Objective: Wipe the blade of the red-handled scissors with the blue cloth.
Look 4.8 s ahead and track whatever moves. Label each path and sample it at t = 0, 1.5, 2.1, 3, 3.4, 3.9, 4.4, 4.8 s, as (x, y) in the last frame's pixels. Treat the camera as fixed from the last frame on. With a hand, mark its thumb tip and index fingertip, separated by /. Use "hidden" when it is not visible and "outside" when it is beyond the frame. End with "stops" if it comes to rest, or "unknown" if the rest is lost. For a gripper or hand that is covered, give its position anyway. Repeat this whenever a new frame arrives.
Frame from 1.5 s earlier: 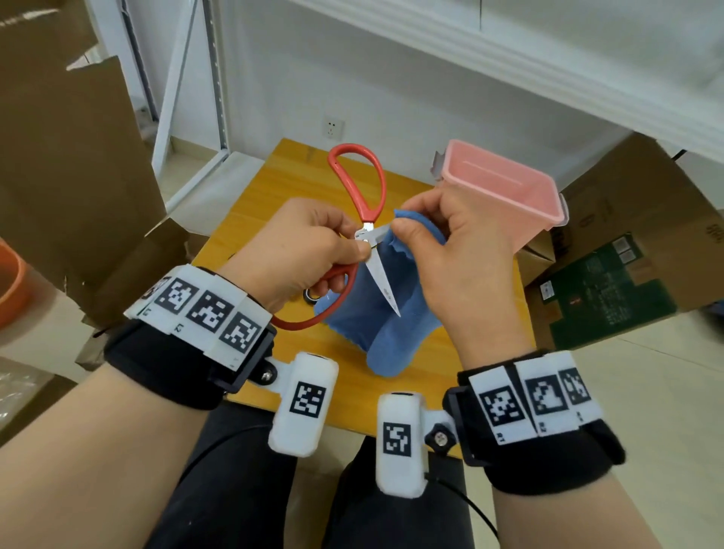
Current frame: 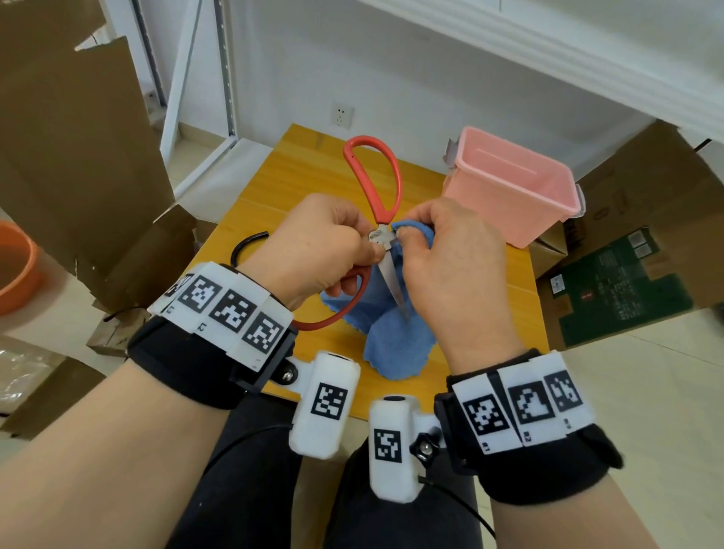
red-handled scissors: (382, 237) (367, 222) (378, 232) (376, 239) (375, 233) (369, 227) (373, 234) (374, 240)
blue cloth: (393, 311) (387, 291) (391, 299) (396, 304) (392, 302) (383, 309) (386, 311) (398, 304)
left hand: (378, 249)/(370, 248) (361, 238)/(358, 239) (373, 248)/(367, 248) (371, 254)/(364, 254) (371, 248)/(364, 248) (371, 245)/(362, 245) (370, 248)/(362, 249) (370, 254)/(363, 246)
right hand: (407, 220)/(400, 222) (389, 216)/(376, 209) (392, 216)/(391, 218) (405, 216)/(402, 220) (402, 213)/(399, 218) (381, 222)/(377, 224) (397, 219)/(396, 219) (419, 213)/(418, 212)

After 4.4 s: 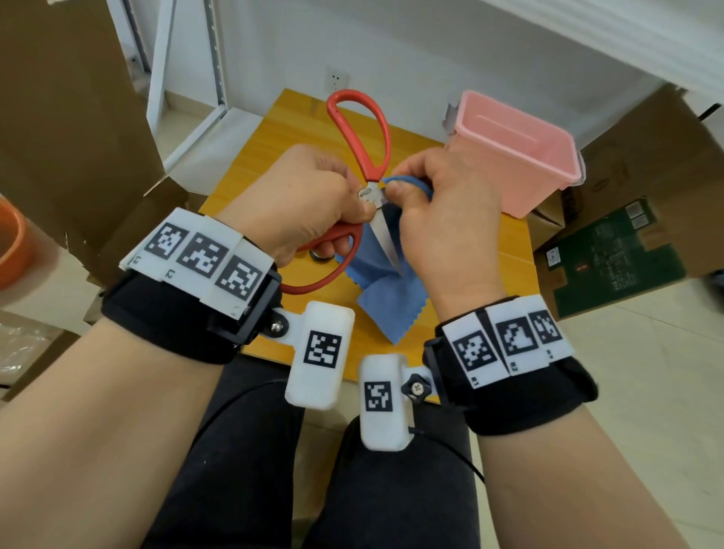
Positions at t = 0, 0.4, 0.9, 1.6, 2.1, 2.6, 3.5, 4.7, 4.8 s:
red-handled scissors: (371, 195) (372, 201) (364, 193) (372, 192) (379, 195) (375, 199) (368, 196) (364, 178) (360, 176)
blue cloth: (385, 274) (396, 267) (389, 261) (389, 267) (390, 271) (395, 260) (388, 262) (408, 231) (415, 233)
left hand: (368, 210)/(360, 211) (368, 217)/(361, 208) (360, 207)/(354, 206) (369, 208)/(359, 199) (376, 211)/(370, 210) (372, 215)/(363, 210) (367, 211)/(360, 201) (360, 195)/(360, 196) (358, 191)/(357, 192)
right hand: (396, 179)/(394, 180) (418, 174)/(417, 173) (408, 167)/(417, 165) (397, 173)/(403, 173) (420, 170)/(426, 171) (448, 152)/(457, 155) (405, 164)/(412, 162) (463, 120)/(460, 128) (471, 122)/(472, 129)

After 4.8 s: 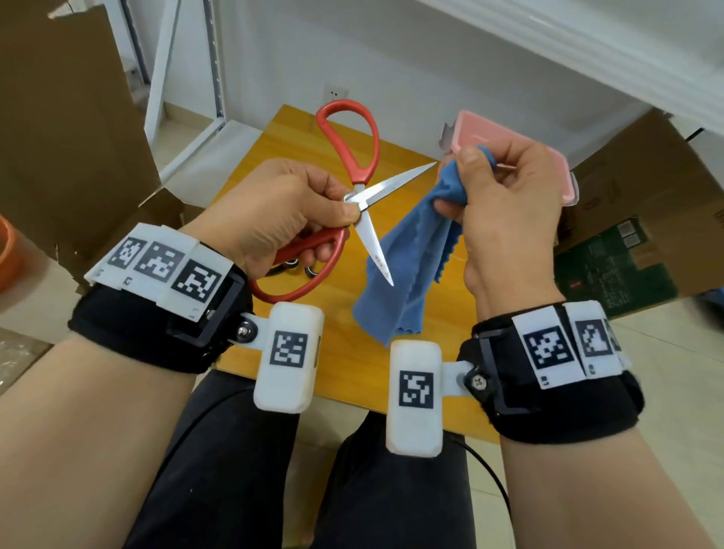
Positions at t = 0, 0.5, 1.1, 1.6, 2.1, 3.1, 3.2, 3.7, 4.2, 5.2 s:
blue cloth: (412, 256) (393, 247) (391, 266) (407, 248) (406, 250) (390, 270) (385, 272) (372, 279) stops
left hand: (354, 214)/(354, 216) (350, 211)/(348, 210) (365, 222)/(352, 221) (362, 220)/(349, 221) (362, 225)/(360, 219) (349, 208)/(347, 215) (346, 209)/(342, 213) (345, 212)/(337, 214) (345, 210)/(333, 209) (344, 215)/(335, 217)
right hand: (468, 149)/(469, 155) (401, 176)/(398, 154) (399, 181)/(404, 179) (424, 170)/(436, 166) (425, 168)/(438, 162) (406, 181)/(399, 169) (391, 177)/(385, 172) (384, 181)/(368, 171) (375, 205)/(351, 195) (365, 208)/(354, 191)

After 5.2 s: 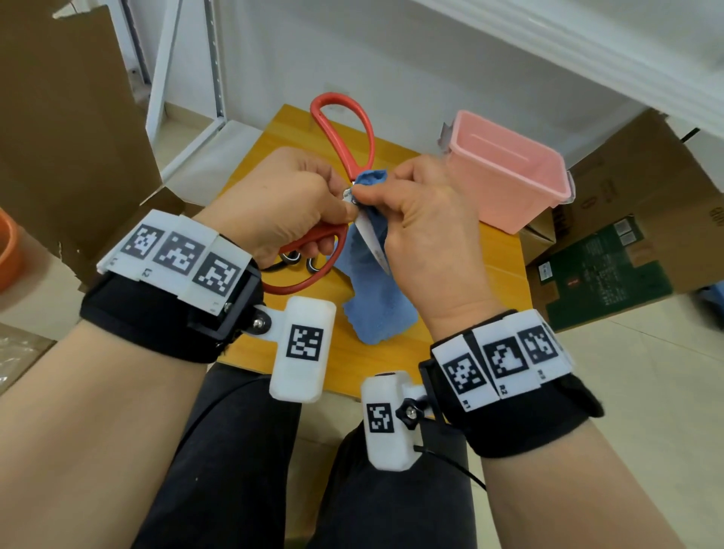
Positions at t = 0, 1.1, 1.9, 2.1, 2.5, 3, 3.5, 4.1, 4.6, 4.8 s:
red-handled scissors: (351, 195) (354, 184) (352, 184) (353, 186) (348, 188) (352, 190) (341, 174) (320, 156) (320, 141) (319, 143)
blue cloth: (371, 272) (395, 220) (393, 233) (392, 238) (357, 264) (391, 251) (352, 276) (338, 275) stops
left hand: (347, 210)/(337, 212) (342, 203)/(351, 206) (345, 204)/(350, 203) (348, 206)/(350, 203) (342, 206)/(346, 204) (342, 209)/(343, 205) (332, 192)/(333, 188) (313, 176)/(315, 175) (313, 162)/(314, 157) (316, 162)/(316, 157)
right hand: (367, 203)/(356, 187) (469, 133)/(453, 111) (468, 157)/(457, 145) (454, 162)/(442, 149) (370, 198)/(353, 190) (451, 159)/(432, 146) (367, 208)/(343, 192) (356, 212)/(330, 206) (336, 194)/(357, 214) (339, 205)/(361, 193)

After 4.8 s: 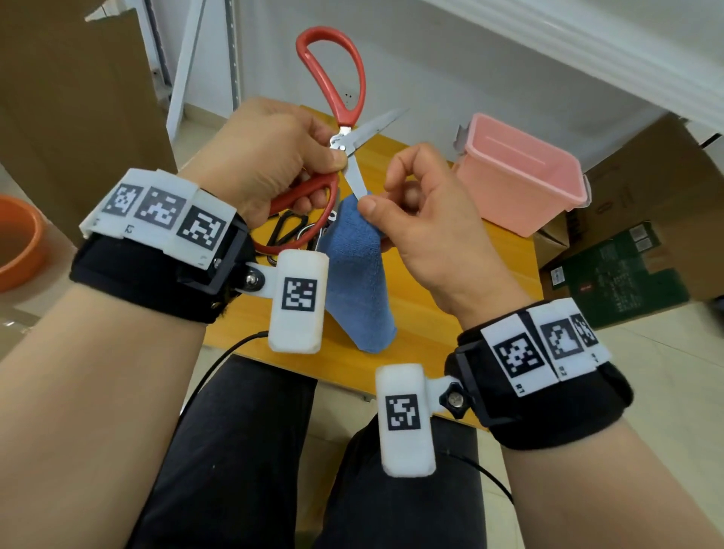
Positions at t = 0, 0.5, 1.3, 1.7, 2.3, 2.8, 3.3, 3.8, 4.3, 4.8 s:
red-handled scissors: (343, 141) (336, 134) (328, 135) (351, 151) (349, 168) (392, 192) (409, 208) (402, 188) (386, 206) (359, 210)
blue cloth: (358, 272) (356, 270) (352, 258) (356, 265) (373, 284) (393, 289) (399, 315) (402, 311) (399, 317) (434, 279)
left hand: (339, 160)/(338, 156) (330, 155)/(331, 148) (323, 152)/(316, 146) (338, 170)/(338, 164) (346, 182)/(349, 187) (387, 200)/(398, 212) (372, 163)/(389, 186) (360, 184)/(377, 165) (381, 175)/(400, 200) (356, 177)/(379, 200)
right hand: (361, 202)/(384, 191) (369, 206)/(378, 196) (376, 184)/(389, 179) (359, 195)/(371, 187) (410, 211)/(404, 198) (405, 198)/(398, 147) (421, 226)/(412, 229) (397, 218)/(393, 228) (375, 233)/(376, 247) (501, 178)/(518, 201)

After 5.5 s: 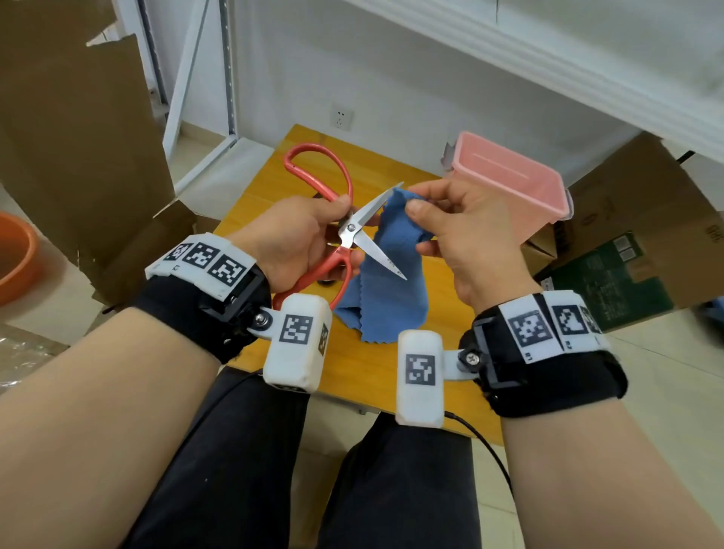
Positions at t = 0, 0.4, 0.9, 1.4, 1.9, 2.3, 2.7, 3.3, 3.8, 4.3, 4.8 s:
red-handled scissors: (348, 231) (345, 230) (347, 233) (350, 248) (357, 258) (373, 247) (372, 250) (364, 246) (366, 236) (354, 225) (358, 240)
blue cloth: (390, 277) (381, 293) (376, 301) (367, 320) (368, 324) (372, 325) (367, 326) (358, 323) (358, 318) (363, 304) (354, 319)
left hand: (348, 199)/(377, 224) (348, 201)/(365, 225) (355, 210)/(361, 231) (359, 228)/(352, 253) (366, 236)/(357, 257) (372, 246)/(372, 268) (369, 251)/(366, 252) (362, 246)/(358, 256) (365, 237)/(353, 247) (348, 225)/(358, 237) (356, 242)/(344, 248)
right hand: (413, 204)/(408, 197) (379, 217)/(368, 215) (360, 244)/(375, 238) (353, 263)/(353, 265) (364, 292)/(373, 276) (375, 271)/(374, 278) (374, 291)/(373, 290) (367, 288)/(364, 288) (368, 282)/(367, 277) (395, 243)/(386, 253) (362, 278)/(356, 282)

